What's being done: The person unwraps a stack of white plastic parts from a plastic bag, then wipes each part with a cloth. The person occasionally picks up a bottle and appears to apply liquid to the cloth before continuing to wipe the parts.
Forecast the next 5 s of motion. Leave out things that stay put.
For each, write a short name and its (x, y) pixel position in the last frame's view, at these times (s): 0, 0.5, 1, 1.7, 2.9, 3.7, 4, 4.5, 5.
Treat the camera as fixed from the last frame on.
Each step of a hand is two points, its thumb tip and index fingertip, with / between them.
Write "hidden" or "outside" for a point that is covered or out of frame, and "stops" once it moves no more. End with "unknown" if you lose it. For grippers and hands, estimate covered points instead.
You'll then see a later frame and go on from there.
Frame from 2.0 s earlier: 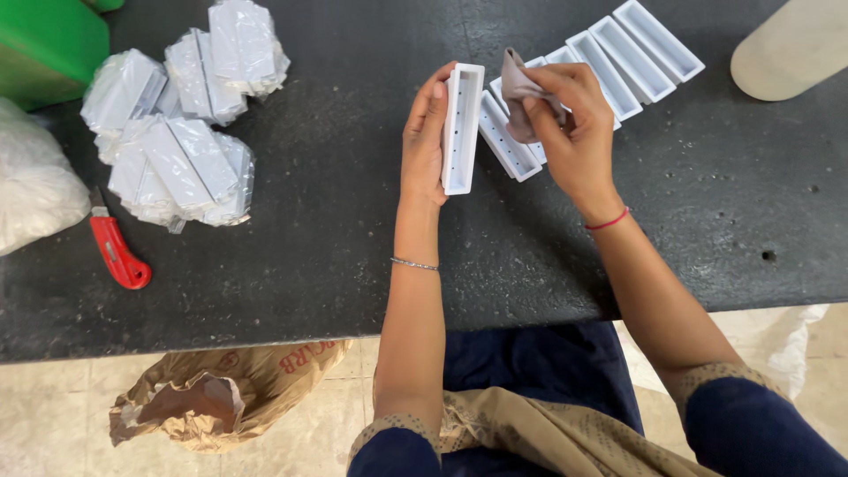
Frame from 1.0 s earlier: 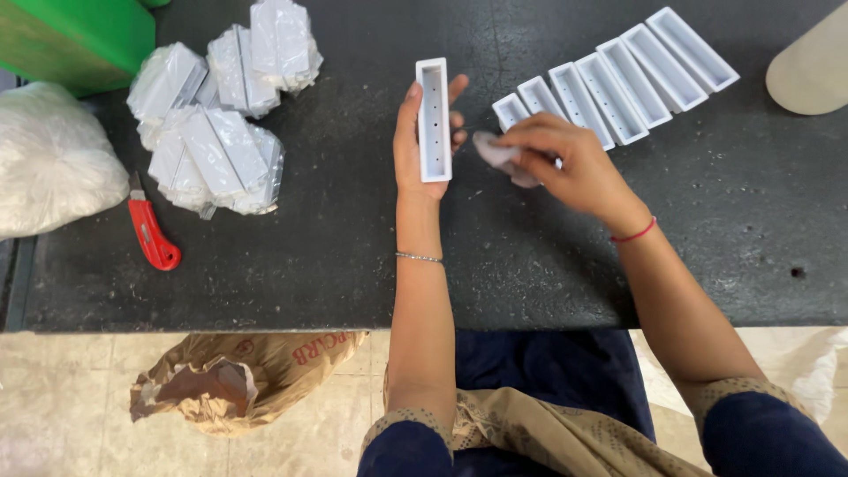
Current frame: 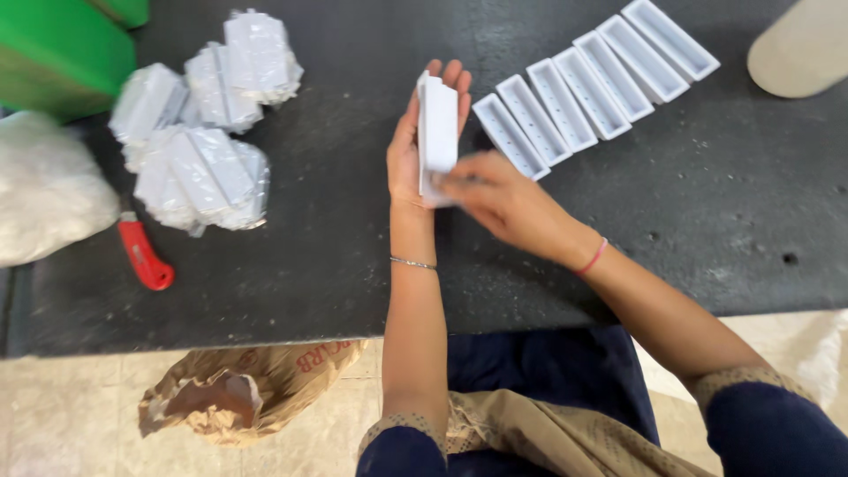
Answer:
small grey cloth: (444, 188) (448, 228) (481, 137) (443, 189) (525, 101) (505, 76) (461, 147) (469, 124) (482, 113)
white rectangular plastic part: (437, 136) (419, 134) (451, 139) (436, 136) (415, 114) (507, 144) (455, 111) (429, 112) (464, 115)
left hand: (414, 95)/(438, 65) (393, 96)/(413, 60) (428, 99)/(454, 62) (409, 97)/(431, 64) (388, 91)/(414, 83) (475, 104)/(499, 68) (415, 96)/(442, 62) (383, 92)/(405, 50) (432, 105)/(441, 59)
right hand: (470, 206)/(439, 185) (471, 228)/(441, 222) (491, 160)/(478, 130) (467, 209)/(444, 189) (537, 101)/(528, 77) (528, 112)/(517, 67) (490, 166)/(457, 137) (497, 147)/(475, 119) (500, 150)/(483, 107)

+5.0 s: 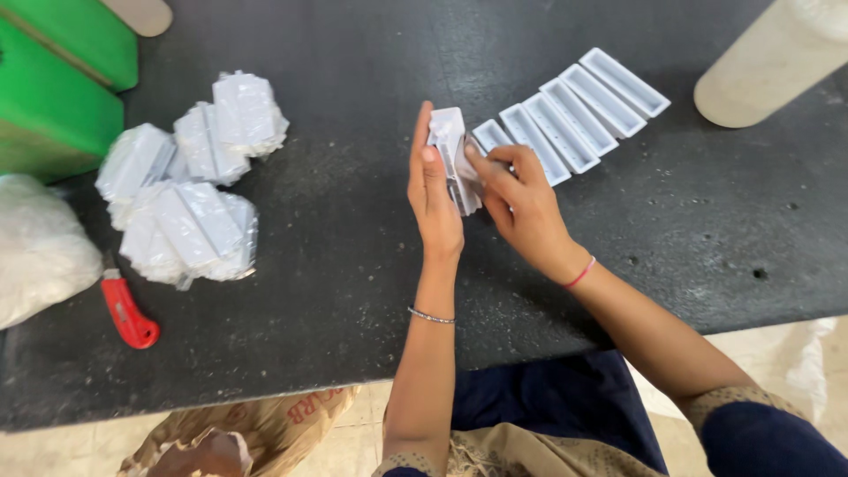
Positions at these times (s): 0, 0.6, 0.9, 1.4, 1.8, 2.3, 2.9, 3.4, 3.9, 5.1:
small grey cloth: (469, 156) (488, 163) (510, 132) (490, 153) (507, 142) (441, 205) (495, 156) (468, 170) (456, 242) (586, 102)
white rectangular plastic part: (453, 159) (386, 165) (466, 145) (474, 146) (438, 165) (398, 179) (416, 186) (467, 201) (397, 199) (376, 205)
white rectangular plastic part: (483, 175) (483, 175) (483, 175) (483, 175) (483, 175) (483, 175) (483, 175) (483, 175) (483, 175) (488, 194)
left hand: (423, 152)/(427, 110) (408, 142)/(382, 114) (466, 159)/(456, 117) (463, 157)/(455, 120) (405, 147)/(401, 122) (362, 161)/(391, 148) (385, 142)/(420, 122) (442, 146)/(468, 142) (367, 147)/(394, 132) (478, 174)/(469, 184)
right hand: (489, 189)/(470, 151) (502, 166)/(487, 142) (526, 153)/(517, 118) (512, 172)/(490, 140) (530, 157)/(506, 127) (473, 207)/(443, 192) (521, 162)/(492, 137) (493, 189)/(466, 172) (487, 237)/(456, 232) (599, 100)/(595, 80)

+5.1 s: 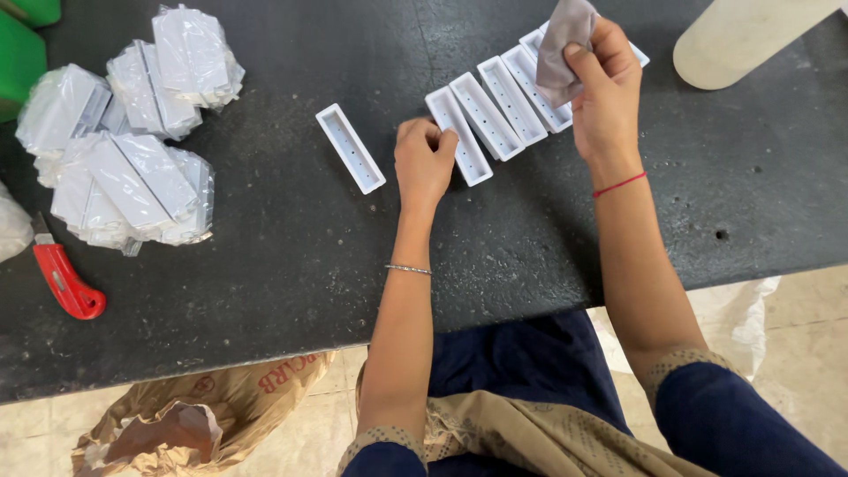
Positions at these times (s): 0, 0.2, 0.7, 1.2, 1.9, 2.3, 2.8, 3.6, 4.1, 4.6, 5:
small grey cloth: (562, 50) (548, 55) (483, 64) (464, 84) (433, 189) (484, 116) (421, 145) (412, 154) (403, 194) (413, 223) (437, 180)
white rectangular plastic part: (460, 136) (439, 115) (456, 129) (469, 146) (380, 117) (404, 121) (425, 122) (420, 122) (401, 118) (356, 124) (355, 128)
left hand: (451, 128)/(441, 139) (430, 107)/(431, 120) (431, 99)/(448, 77) (451, 104)/(468, 90) (351, 90)/(372, 67) (376, 88)/(401, 66) (402, 87)/(418, 65) (404, 89)/(417, 67) (382, 83)/(398, 63) (338, 89)/(364, 78) (323, 91)/(367, 73)
right hand: (574, 49)/(571, 27) (557, 54)/(552, 30) (504, 97)/(489, 57) (483, 109)/(469, 78) (463, 179)/(439, 178) (497, 115)/(480, 91) (447, 158)/(428, 139) (440, 159)/(419, 144) (437, 189)/(412, 181) (436, 220)/(410, 219) (468, 176)/(440, 169)

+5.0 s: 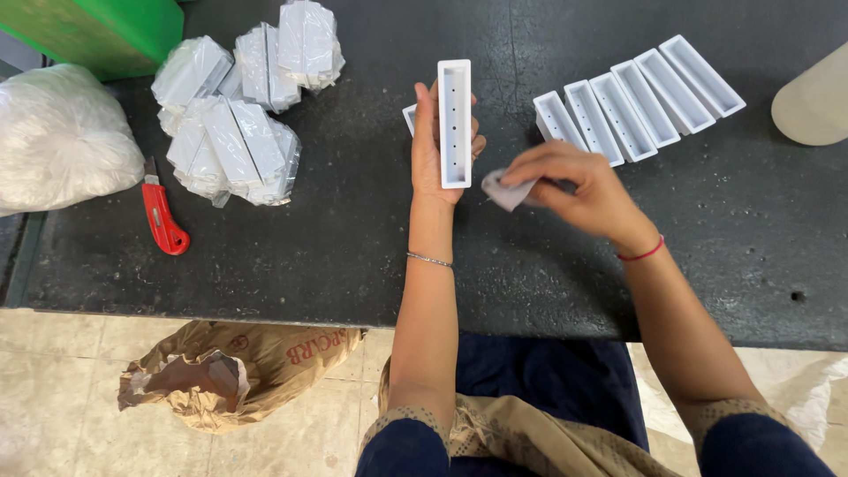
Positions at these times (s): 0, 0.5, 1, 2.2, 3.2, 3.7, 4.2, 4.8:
small grey cloth: (506, 189) (573, 119) (500, 160) (566, 134) (581, 121) (571, 123) (501, 175) (487, 203)
white rectangular plastic part: (454, 125) (506, 138) (492, 133) (464, 125) (494, 132) (522, 147) (467, 126) (457, 120)
left hand: (417, 91)/(458, 80) (490, 103)/(511, 76) (473, 98)/(495, 68) (432, 93)/(462, 58) (456, 102)/(500, 103) (500, 104)/(528, 111) (429, 102)/(454, 90) (410, 93)/(447, 67)
right hand: (536, 191)/(511, 179) (582, 124)/(579, 96) (522, 177)/(502, 151) (582, 138)/(565, 113) (593, 123)/(584, 97) (579, 122)/(579, 94) (511, 182)/(497, 155) (505, 202)/(484, 186)

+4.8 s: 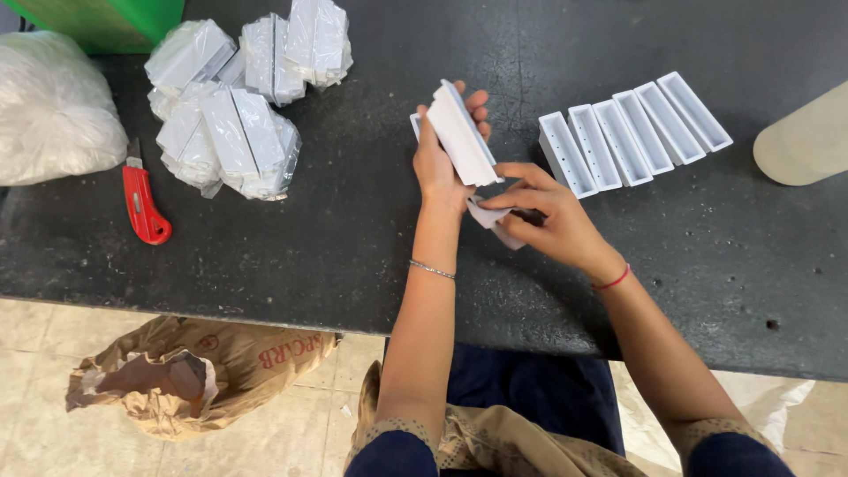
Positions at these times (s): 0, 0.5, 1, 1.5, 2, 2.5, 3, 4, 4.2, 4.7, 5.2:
small grey cloth: (493, 219) (492, 195) (486, 200) (474, 208) (498, 212) (677, 111) (711, 119) (745, 86) (748, 86) (756, 91) (738, 112)
white rectangular plastic part: (416, 127) (416, 127) (433, 149) (436, 149) (437, 140) (437, 140) (440, 125) outside outside outside outside
white rectangular plastic part: (461, 134) (496, 139) (467, 149) (461, 149) (464, 149) (464, 149) (463, 143) outside outside outside outside
left hand: (424, 103)/(461, 81) (403, 120)/(393, 101) (427, 138)/(416, 114) (428, 139)/(423, 119) (468, 160)/(439, 163) (472, 174)/(446, 176) (460, 152)/(447, 142) outside outside (552, 4)/outside (556, 157)/(535, 165)
right hand: (511, 218)/(491, 201) (509, 203)/(496, 185) (507, 203)/(491, 189) (492, 212)/(479, 204) (521, 214)/(503, 200) (693, 109)/(688, 93) (724, 115)/(728, 98) (759, 86)/(766, 68) (760, 86)/(767, 68) (771, 90)/(778, 75) (751, 108)/(758, 93)

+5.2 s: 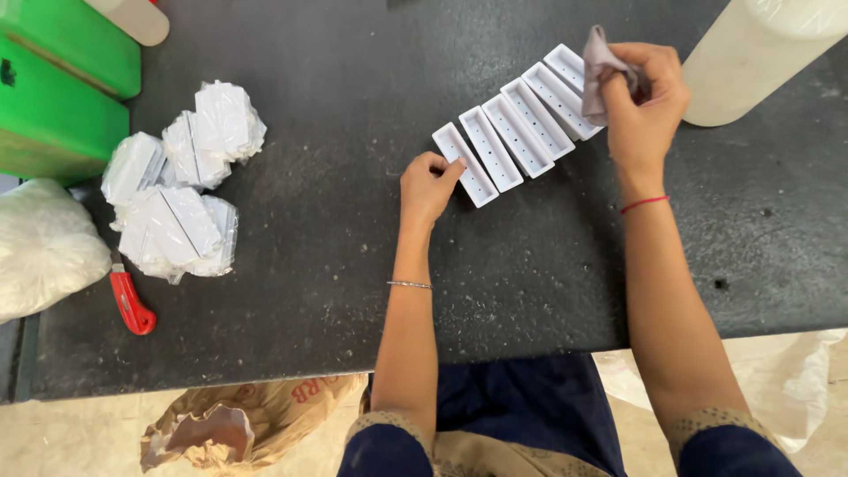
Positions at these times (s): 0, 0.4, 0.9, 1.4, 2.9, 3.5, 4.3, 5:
small grey cloth: (600, 77) (539, 110) (494, 139) (450, 126) (408, 230) (470, 121) (437, 184) (411, 206)
white rectangular plastic part: (465, 164) (412, 147) (426, 152) (459, 168) (381, 149) (460, 180) (406, 165) (382, 158)
left hand: (460, 163)/(446, 174) (398, 137)/(412, 141) (401, 132)/(430, 112) (437, 139)/(459, 119) (356, 138)/(383, 118) (447, 141)/(462, 123) (381, 130)/(398, 111) (349, 132)/(363, 111)
right hand: (612, 70)/(611, 54) (549, 98)/(546, 85) (501, 131)/(498, 106) (470, 162)/(451, 129) (438, 234)/(412, 221) (489, 141)/(475, 112) (471, 193)/(438, 179) (440, 215)/(410, 199)

